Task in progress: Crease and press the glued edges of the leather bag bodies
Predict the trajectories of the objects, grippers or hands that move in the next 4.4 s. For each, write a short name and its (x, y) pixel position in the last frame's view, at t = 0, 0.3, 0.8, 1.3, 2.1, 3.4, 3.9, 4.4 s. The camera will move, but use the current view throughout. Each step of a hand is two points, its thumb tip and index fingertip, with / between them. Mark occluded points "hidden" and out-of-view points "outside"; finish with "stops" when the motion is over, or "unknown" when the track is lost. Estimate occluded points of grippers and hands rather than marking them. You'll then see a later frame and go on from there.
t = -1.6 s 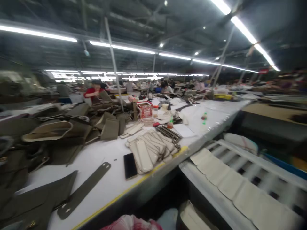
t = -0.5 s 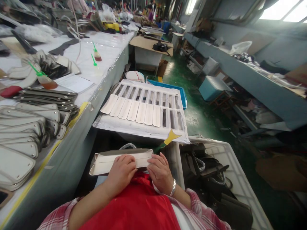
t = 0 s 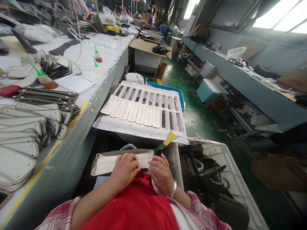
olive leather bag body with cream base: (123, 162) (123, 161) (123, 161) (124, 162) (123, 159) (124, 155) (122, 154) (125, 159)
left hand: (139, 168)/(138, 169) (139, 166)/(137, 169) (139, 165)/(138, 165) (139, 165)/(137, 167) (130, 165)/(128, 167) (119, 164)/(116, 163) (117, 161)/(117, 164) (125, 168)/(126, 168)
right hand: (151, 169)/(149, 172) (152, 167)/(150, 171) (151, 165)/(154, 156) (148, 166)/(145, 178) (143, 163)/(139, 171) (133, 159)/(127, 170) unknown

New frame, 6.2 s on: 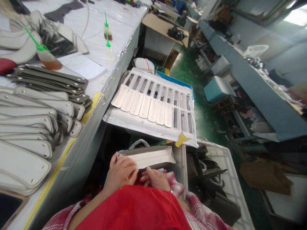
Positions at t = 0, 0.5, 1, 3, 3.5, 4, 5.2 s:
olive leather bag body with cream base: (144, 159) (143, 158) (144, 158) (132, 160) (141, 164) (152, 168) (157, 170)
yellow forked creasing tool: (181, 139) (181, 139) (181, 139) hidden hidden (188, 141) (173, 156)
left hand: (136, 168)/(137, 172) (136, 168)/(136, 172) (124, 170)/(123, 174) (161, 156)/(161, 151) unknown
right hand: (147, 166)/(143, 174) (142, 166)/(138, 176) (137, 165)/(133, 176) unknown

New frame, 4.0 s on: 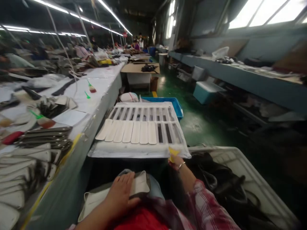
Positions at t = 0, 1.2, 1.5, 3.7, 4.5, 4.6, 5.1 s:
yellow forked creasing tool: (173, 154) (150, 173) (147, 170) (151, 175) (152, 177) (153, 178) (149, 177)
left hand: (137, 200)/(134, 175) (138, 181)/(146, 175) (136, 178)/(147, 174) (143, 167)/(142, 182) (145, 181)/(145, 184) (146, 183)/(146, 185) (135, 191)/(142, 173)
right hand: (170, 153)/(168, 154) (144, 162)/(150, 169) (141, 161)/(148, 168) (139, 168)/(145, 174) (137, 172)/(144, 176) (139, 174)/(144, 177) (137, 170)/(146, 173)

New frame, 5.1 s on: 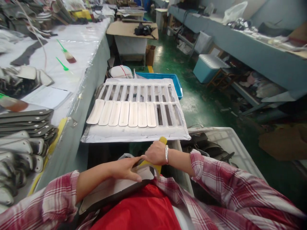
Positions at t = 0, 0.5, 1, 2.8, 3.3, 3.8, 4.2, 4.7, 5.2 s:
olive leather bag body with cream base: (117, 188) (118, 184) (124, 184) (117, 186) (116, 188) (115, 191) (115, 190) (115, 187) (114, 187)
yellow forked creasing tool: (154, 163) (154, 158) (164, 167) hidden hidden hidden (162, 184) (159, 180) (157, 178)
left hand: (141, 180)/(146, 159) (143, 161)/(143, 164) (145, 186)/(143, 159) (146, 187)/(155, 173) (147, 182)/(155, 171) (146, 184)/(154, 173) (146, 186)/(153, 173) (144, 183)/(151, 172) (144, 183)/(149, 172)
right hand: (141, 157)/(150, 158) (138, 158)/(145, 158) (155, 157)/(161, 163) unknown

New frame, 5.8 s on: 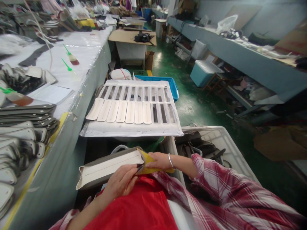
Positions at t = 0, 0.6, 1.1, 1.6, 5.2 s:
left hand: (132, 177)/(137, 170) (146, 169)/(151, 163) (143, 171)/(145, 167) (135, 176)/(140, 173) (143, 161)/(147, 153)

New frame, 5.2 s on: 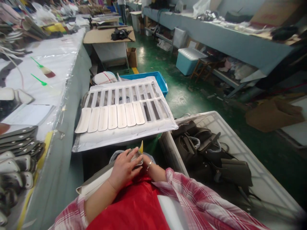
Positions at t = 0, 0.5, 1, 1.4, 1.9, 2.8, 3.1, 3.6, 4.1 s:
olive leather bag body with cream base: (108, 177) (108, 175) (108, 180) (108, 181) (107, 179) (104, 179) (104, 178) (103, 178) (102, 180)
yellow forked creasing tool: hidden hidden (145, 146) (152, 166) (146, 163) (145, 163) (144, 162) (143, 162) (141, 164)
left hand: (140, 166)/(143, 157) (139, 166)/(141, 158) (139, 167)/(142, 159) (139, 168)/(141, 159) (136, 167)/(139, 158) (141, 176)/(133, 148) (141, 174)/(133, 148) (140, 173)/(131, 148) (138, 174)/(128, 149)

